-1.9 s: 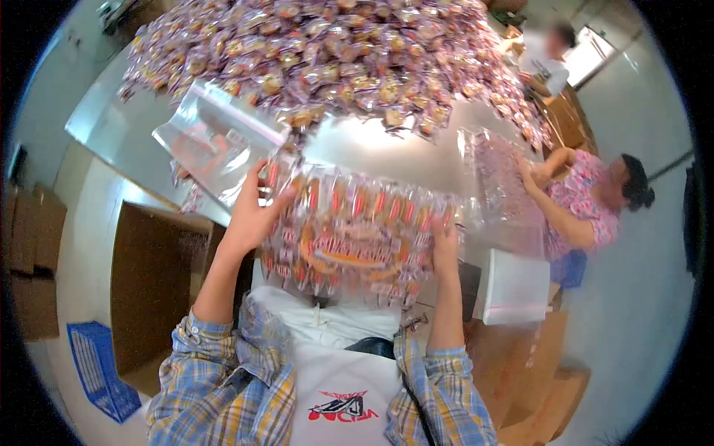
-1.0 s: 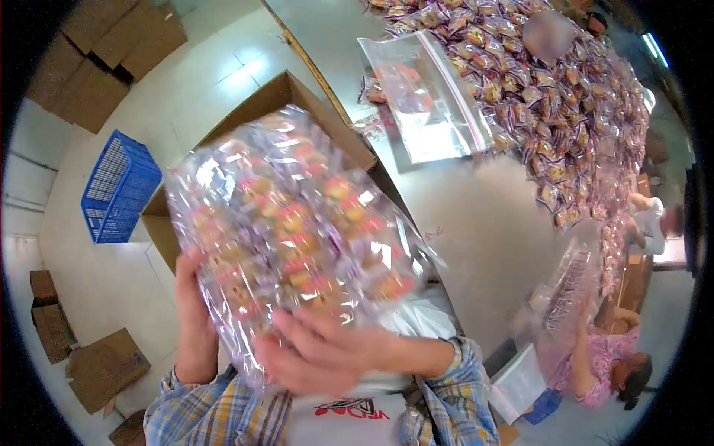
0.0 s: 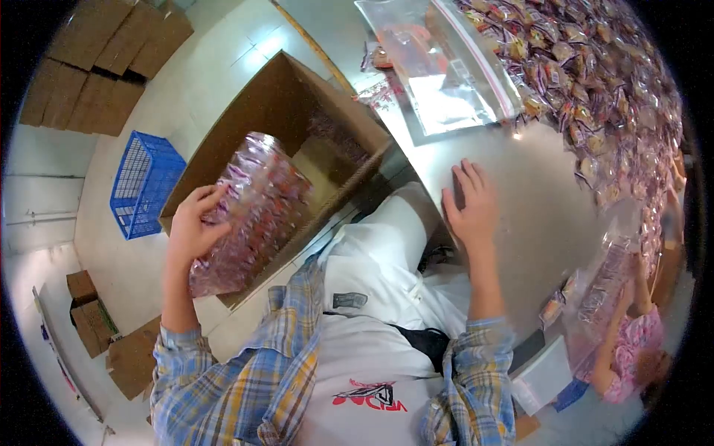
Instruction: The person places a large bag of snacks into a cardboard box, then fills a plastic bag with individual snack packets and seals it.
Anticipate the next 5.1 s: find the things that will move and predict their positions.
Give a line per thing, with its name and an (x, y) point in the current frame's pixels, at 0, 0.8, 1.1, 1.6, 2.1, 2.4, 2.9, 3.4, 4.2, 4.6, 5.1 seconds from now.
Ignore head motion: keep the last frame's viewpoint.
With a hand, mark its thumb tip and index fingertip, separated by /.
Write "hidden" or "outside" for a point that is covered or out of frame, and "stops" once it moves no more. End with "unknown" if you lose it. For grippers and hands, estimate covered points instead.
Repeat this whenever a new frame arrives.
large clear bag filled with snacks: (252, 214) (292, 189) (302, 180) (318, 162) (321, 161) (321, 158) (314, 169) (320, 169) (330, 160) (335, 162) (339, 163)
left hand: (224, 225)/(223, 186) (293, 183)/(273, 189) (310, 188)/(300, 183) (328, 164)/(320, 167) (333, 175)/(331, 173) (332, 178)/(333, 172) (320, 179)/(320, 177) (324, 180)/(334, 183) (323, 145)/(300, 141) (331, 139)/(306, 136) (328, 131)/(308, 133)
right hand: (447, 190)/(455, 169) (455, 190)/(458, 172) (458, 194)/(460, 180) (457, 196)/(467, 186) (459, 197)/(468, 183) (459, 200)/(467, 187) (454, 199)/(467, 184) (455, 197)/(467, 182) (457, 194)/(465, 181) (459, 196)/(467, 184) (459, 200)/(467, 188)

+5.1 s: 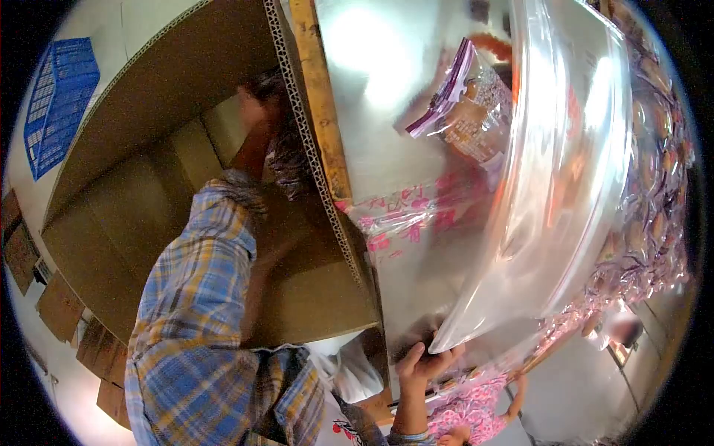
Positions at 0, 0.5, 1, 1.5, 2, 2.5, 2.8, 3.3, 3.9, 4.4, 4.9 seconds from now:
large clear bag filled with snacks: (281, 139) (277, 132) (280, 131) (281, 207) stops
clear printed plastic bag: hidden hidden hidden hidden hidden hidden hidden hidden (552, 328) (376, 223) (377, 243)
stack of empty clear plastic bags: (552, 178) (552, 178) (552, 178) (552, 178) (552, 178) (552, 178) (552, 178) (565, 186) (565, 192) (554, 244) (540, 228)
left hand: (282, 86)/(251, 78) (261, 102)/(236, 93) (292, 177)/(265, 142) (312, 282)/(312, 255) (244, 350)/(261, 340) (257, 347)/(255, 321) (293, 345)/(302, 328) (496, 322)/(508, 309) unknown
right hand: (418, 343)/(436, 335) (421, 340)/(437, 328) (422, 337)/(437, 327) (427, 372)/(444, 369) (405, 378)/(433, 370) (404, 377)/(434, 372) (407, 380)/(433, 376) (411, 380)/(432, 376) (412, 381)/(430, 377) (381, 362)/(449, 356) (357, 346)/(417, 317)

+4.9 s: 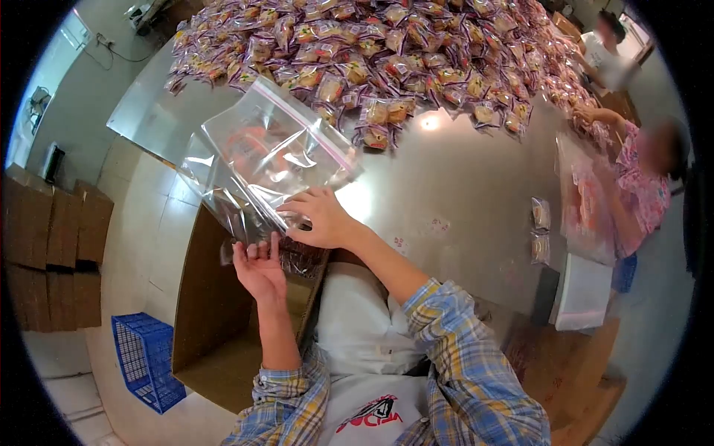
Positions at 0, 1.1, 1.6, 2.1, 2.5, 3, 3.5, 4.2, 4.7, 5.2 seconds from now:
clear printed plastic bag: (234, 195) (230, 227) (222, 237) (226, 300) (370, 302) (428, 278) (455, 240) (455, 234) (439, 234) (447, 244)
left hand: (234, 245)/(245, 236) (249, 249)/(256, 244) (193, 275)/(195, 257) (193, 356)/(199, 334) (283, 343)/(311, 275) (320, 324)/(339, 319) (384, 293)/(383, 294) (405, 293)/(403, 266) (363, 272)/(352, 262) (393, 308)/(394, 289)
right hand: (289, 235)/(285, 204) (282, 209)/(286, 193) (301, 190)/(302, 186) (306, 228)/(309, 198) (404, 313)/(390, 255) (479, 254)/(488, 224) (500, 254)/(526, 228) (481, 279)/(499, 255) (490, 258)/(493, 236) (463, 278)/(477, 240)

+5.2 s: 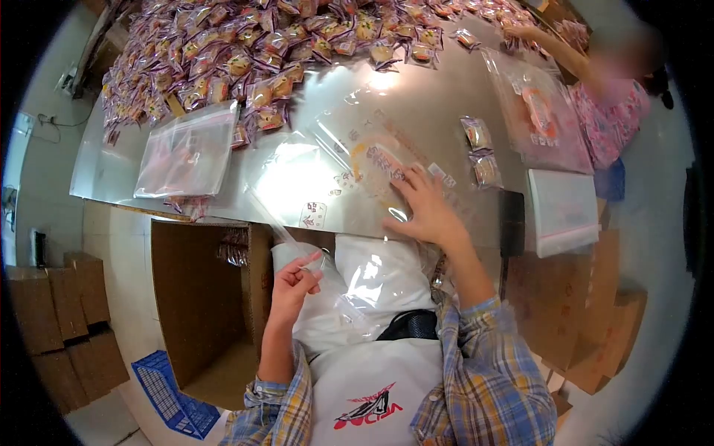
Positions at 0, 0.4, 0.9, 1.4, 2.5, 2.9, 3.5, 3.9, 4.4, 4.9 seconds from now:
clear printed plastic bag: (357, 195) (347, 196) (380, 150) (350, 186) (348, 194) (354, 184) (379, 153) (361, 179) (385, 166) (373, 174)
left hand: (319, 275)/(318, 256) (346, 304)/(343, 273) (294, 222)/(278, 204) (267, 223)/(235, 198) (345, 220)/(337, 198) (363, 237)/(354, 209) (404, 193)/(389, 148) (250, 226)/(236, 225) (368, 195)/(354, 159) (344, 189)/(334, 164)
right hand: (388, 225)/(394, 181) (333, 293)/(320, 245) (506, 135)/(494, 122) (441, 187)/(447, 162) (421, 209)/(444, 186) (429, 202)/(445, 189) (380, 294)/(362, 287) (414, 236)/(401, 221) (434, 246)/(427, 218) (465, 198)/(474, 172)

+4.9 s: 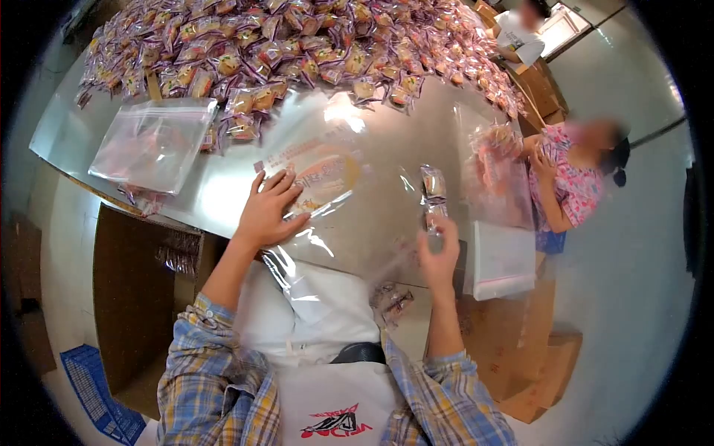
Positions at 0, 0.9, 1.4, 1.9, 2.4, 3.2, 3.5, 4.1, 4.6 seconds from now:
clear printed plastic bag: (335, 206) (343, 209) (356, 203) (344, 193) (351, 221) (345, 210) stops
small purple-edged snack packet: (433, 183) (430, 181) (456, 173) (417, 228) (434, 242) (346, 259) (357, 285) (337, 287) (304, 274)
small purple-edged snack packet: (435, 215) (429, 213) (453, 215) (435, 243) (429, 299) (388, 284) (379, 273) (362, 282) (369, 261)
left hand: (305, 216)/(298, 189) (307, 214)/(309, 196) (306, 216)/(309, 199) (306, 219)/(300, 212) (331, 240)/(329, 212) (349, 280)/(348, 252) (341, 283)/(344, 269) (363, 312)/(324, 251) (313, 295)/(306, 251)
right hand: (417, 241)/(429, 219) (414, 194)/(436, 178) (472, 176)/(455, 174) (421, 238)/(429, 211) (434, 263)/(435, 228) (391, 258)/(399, 229) (395, 246)/(377, 244) (367, 274)/(354, 265) (357, 289)/(373, 268)

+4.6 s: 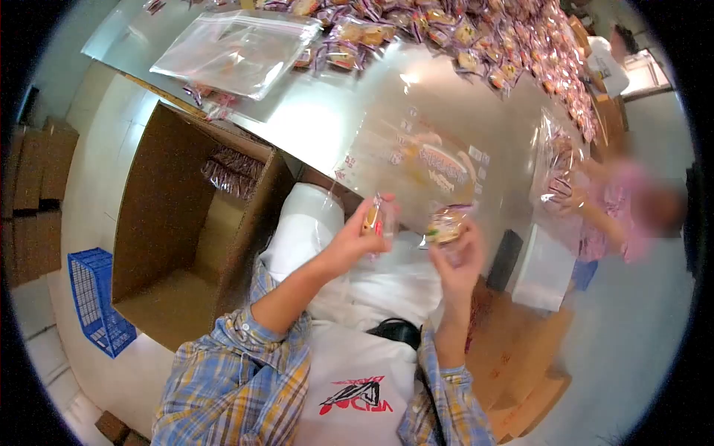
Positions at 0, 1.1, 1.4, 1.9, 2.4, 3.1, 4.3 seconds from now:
clear printed plastic bag: (418, 173) (418, 173) (418, 151) (415, 161) (405, 160) (429, 161) (399, 155)
small purple-edged snack packet: (377, 220) (434, 211) (414, 222) (399, 221) (402, 229) (409, 219) (396, 165)
small purple-edged snack packet: (448, 225) (422, 232) (409, 244) (397, 255) (399, 249) (407, 234) (377, 198)
left hand: (384, 244)/(386, 196) (402, 239)/(414, 173) (354, 196)/(369, 159) (366, 196)/(368, 188) (361, 186)/(363, 179) (399, 215)/(410, 208) (353, 211)/(352, 181)
right hand: (428, 251)/(451, 234) (402, 239)/(419, 208) (397, 255)/(403, 219) (392, 272)/(386, 230) (391, 259)/(390, 219) (404, 235)/(400, 191) (386, 189)/(396, 159)

